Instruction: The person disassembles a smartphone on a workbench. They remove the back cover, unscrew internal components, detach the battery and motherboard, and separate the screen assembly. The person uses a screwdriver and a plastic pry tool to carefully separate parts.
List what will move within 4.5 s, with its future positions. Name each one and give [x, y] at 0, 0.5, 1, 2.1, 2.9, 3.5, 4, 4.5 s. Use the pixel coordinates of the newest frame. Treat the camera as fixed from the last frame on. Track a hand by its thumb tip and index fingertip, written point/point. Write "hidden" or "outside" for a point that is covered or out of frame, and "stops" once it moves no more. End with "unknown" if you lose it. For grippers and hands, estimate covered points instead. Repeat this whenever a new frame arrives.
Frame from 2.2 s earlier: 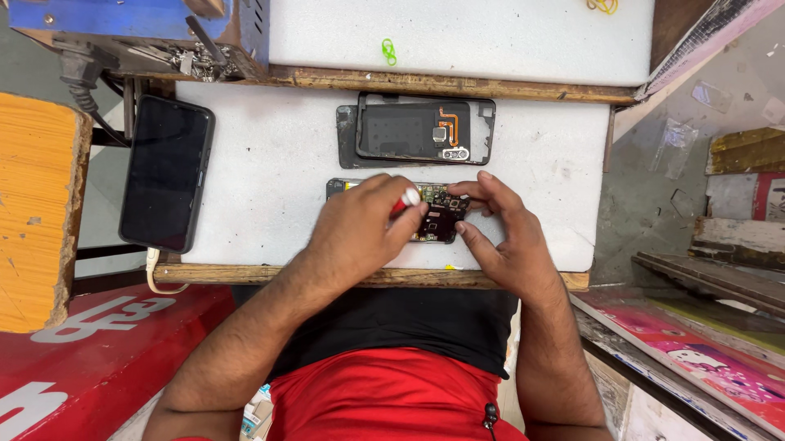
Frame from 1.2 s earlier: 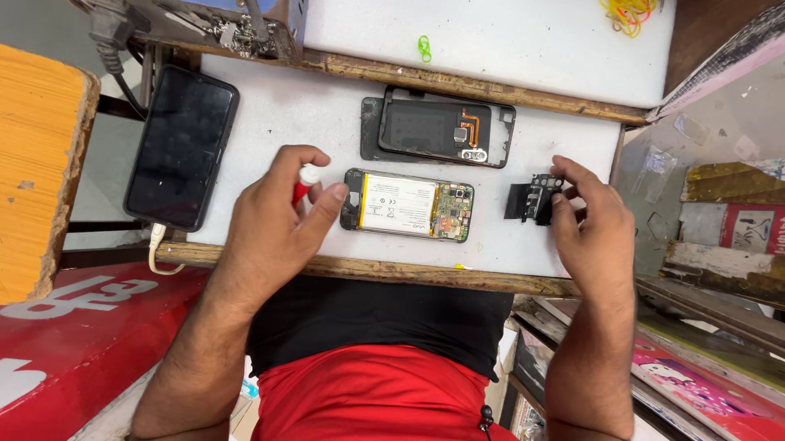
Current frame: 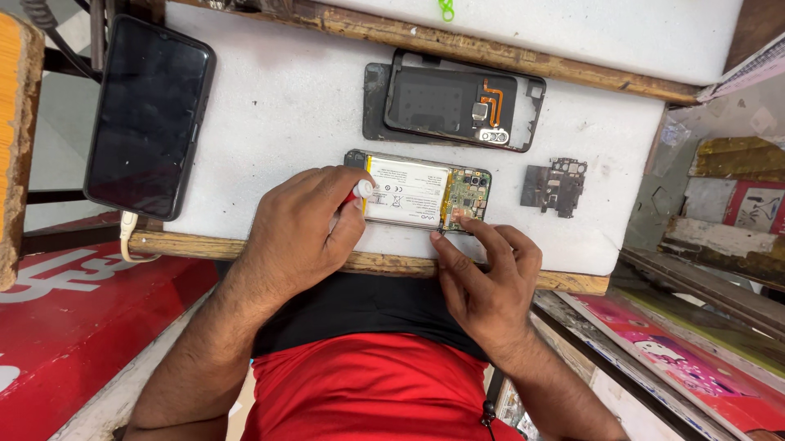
red and white screwdriver: [356, 194] [352, 192] [286, 164] [327, 154] [341, 156] [336, 154] [338, 152] [341, 149]
left hand: [356, 203]/[363, 181] [355, 198]/[361, 172] [314, 166]/[271, 134] [355, 158]/[325, 132] [360, 161]/[339, 139] [356, 161]/[335, 124] [359, 162]/[325, 141] [357, 149]/[348, 109]
right hand: [445, 260]/[436, 238] [438, 263]/[437, 239] [368, 296]/[360, 262] [356, 294]/[353, 247] [357, 298]/[347, 246] stops

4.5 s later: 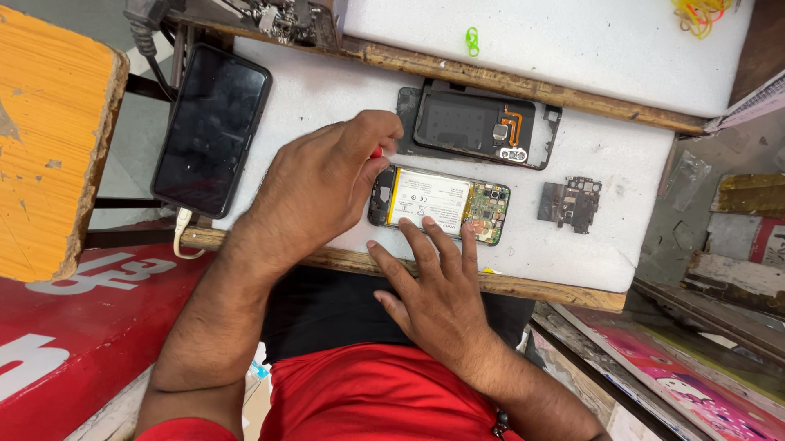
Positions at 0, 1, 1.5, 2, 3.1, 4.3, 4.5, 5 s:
red and white screwdriver: [378, 153] [375, 154] [373, 154] [361, 150] [350, 157] [333, 196] [334, 195] hidden
left hand: [391, 154]/[387, 118] [388, 163]/[395, 121] [394, 162]/[388, 117] [384, 163]/[367, 124] [375, 162]/[351, 134] [355, 198]/[324, 171] [355, 199]/[326, 173] [378, 208]/[382, 187]
right hand: [376, 298]/[372, 248] [377, 291]/[372, 250] [379, 288]/[374, 248] [375, 291]/[372, 249] [389, 287]/[388, 249] [390, 166]/[390, 151] [423, 160]/[436, 155] [586, 194]/[589, 191]

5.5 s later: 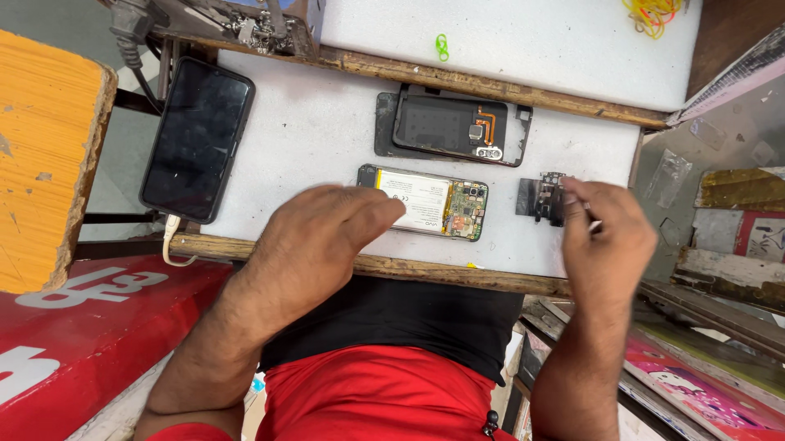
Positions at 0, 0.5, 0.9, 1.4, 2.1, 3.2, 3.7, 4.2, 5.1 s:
red and white screwdriver: hidden hidden hidden hidden hidden [347, 198] [353, 196] [340, 197] [314, 197]
left hand: [358, 220]/[392, 200] [361, 220]/[380, 187] [371, 218]/[371, 190] [357, 218]/[390, 189] [369, 212]/[365, 183] [367, 198]/[348, 172] [367, 206]/[358, 174] [372, 213]/[379, 188] [326, 188]/[300, 160]
right hand: [568, 189]/[566, 177] [397, 226]/[392, 209] [391, 223]/[394, 209] [394, 223]/[398, 215] [390, 220]/[390, 209] [389, 221]/[390, 203] [389, 220]/[390, 203] [393, 223]/[396, 206] [380, 223]/[378, 202]

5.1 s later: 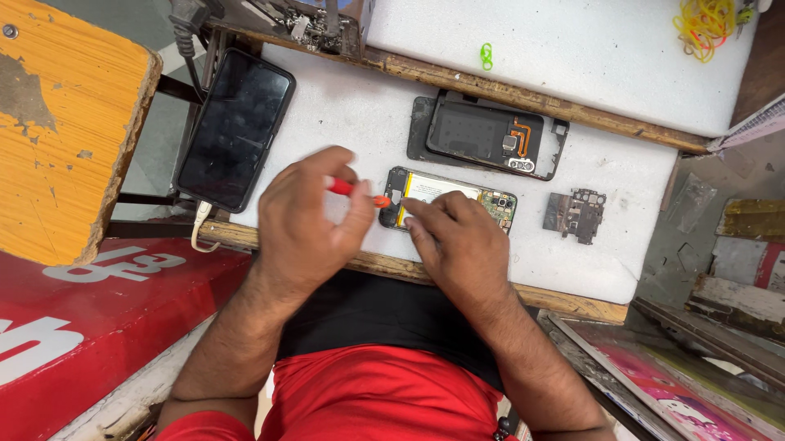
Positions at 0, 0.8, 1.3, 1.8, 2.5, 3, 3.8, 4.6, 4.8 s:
red and white screwdriver: [353, 191] [376, 182] [372, 183] [366, 179] [362, 181] [374, 191] [376, 189] [366, 200] [383, 249]
small black speaker module: [392, 197] [392, 197] [392, 197] [392, 197] [392, 197] [392, 197] [392, 197] [396, 200] [425, 236]
left hand: [365, 183]/[346, 154] [385, 190]/[381, 169] [385, 189]/[380, 165] [375, 185]/[381, 160] [371, 184]/[378, 163] [387, 219]/[390, 165] [391, 230]/[391, 161] [394, 209]/[392, 174] [424, 250]/[425, 226]
right hand: [409, 224]/[409, 202] [407, 209]/[409, 194] [413, 208]/[409, 189] [410, 220]/[408, 206] [402, 215]/[409, 192] [582, 205]/[590, 203] [510, 246]/[503, 233] [481, 252]/[480, 244] [461, 268]/[469, 248]

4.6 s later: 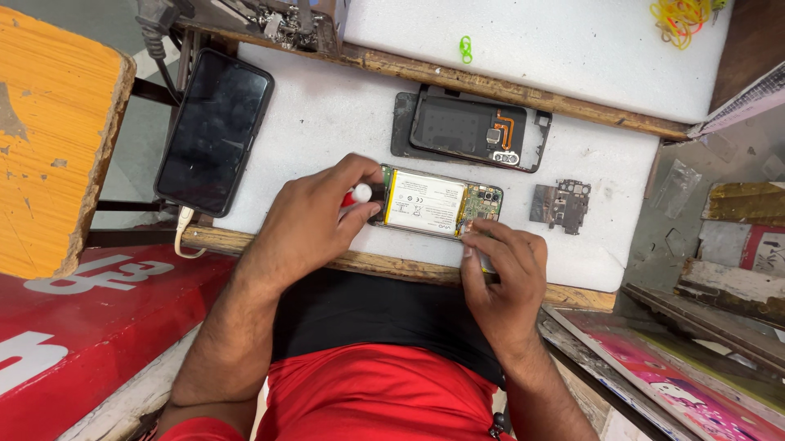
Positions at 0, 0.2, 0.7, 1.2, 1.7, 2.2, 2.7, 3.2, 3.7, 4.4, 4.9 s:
red and white screwdriver: [351, 198] [370, 248] [343, 189] [329, 175] [314, 161] stops
small black speaker module: [377, 198] [407, 234] [578, 193] [582, 194] [582, 194] [582, 194] [582, 194] [582, 194] [582, 194] hidden hidden
white and yellow phone battery: [424, 202] [424, 202] [424, 202] [424, 202] [424, 202] [424, 202] [424, 202] [440, 196] [445, 199] [584, 188] [569, 179]
left hand: [379, 207]/[375, 171] [410, 247]/[409, 223] [365, 200]/[358, 150] [323, 162]/[324, 121] [454, 234]/[462, 214] [455, 234]/[457, 222] [455, 237]/[459, 220] [456, 240]/[457, 223] [451, 240]/[460, 187] [580, 217]/[595, 169] [439, 198]/[448, 153]
right hand: [469, 247]/[467, 239] [450, 263]/[456, 244] [578, 214]/[594, 195] [539, 224]/[538, 219] [486, 235]/[484, 217] [484, 235]/[483, 220] [482, 237]/[482, 223] [488, 248]/[460, 225] [489, 253]/[472, 232] [551, 285]/[538, 283] [554, 258]/[542, 250]

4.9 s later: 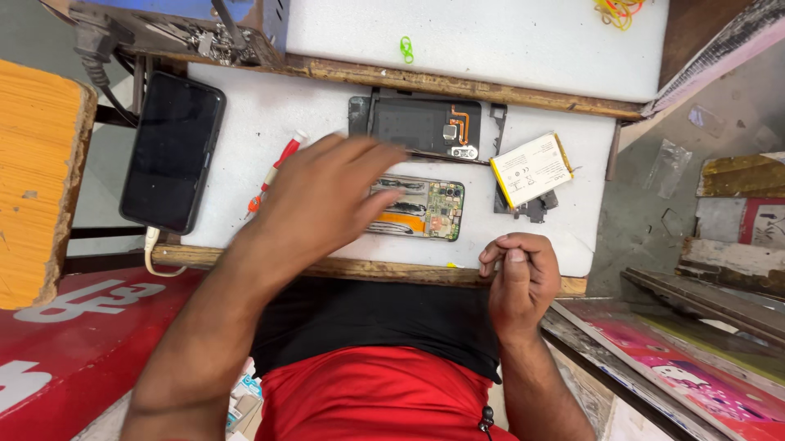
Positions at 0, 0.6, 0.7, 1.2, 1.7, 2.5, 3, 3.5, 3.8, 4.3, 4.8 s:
opened smartphone body: [399, 206] [402, 205] [401, 197] [428, 189] [420, 187] [420, 183] [419, 183] [423, 184] [427, 185] stops
left hand: [391, 202]/[393, 157] [360, 244]/[349, 202] [364, 243]/[338, 205] [396, 268]/[381, 219] [385, 260]/[381, 229] [400, 253]/[394, 235] [403, 234]/[394, 224] [401, 245]/[402, 229] stops
right hand: [516, 250]/[505, 243] [464, 240]/[477, 202] [468, 235]/[494, 191] [434, 209]/[462, 152] [454, 213]/[446, 193] [448, 235]/[438, 203] [436, 241]/[430, 212] [432, 240]/[427, 226] [434, 242]/[424, 229] [437, 244]/[432, 224] [431, 244]/[422, 232]

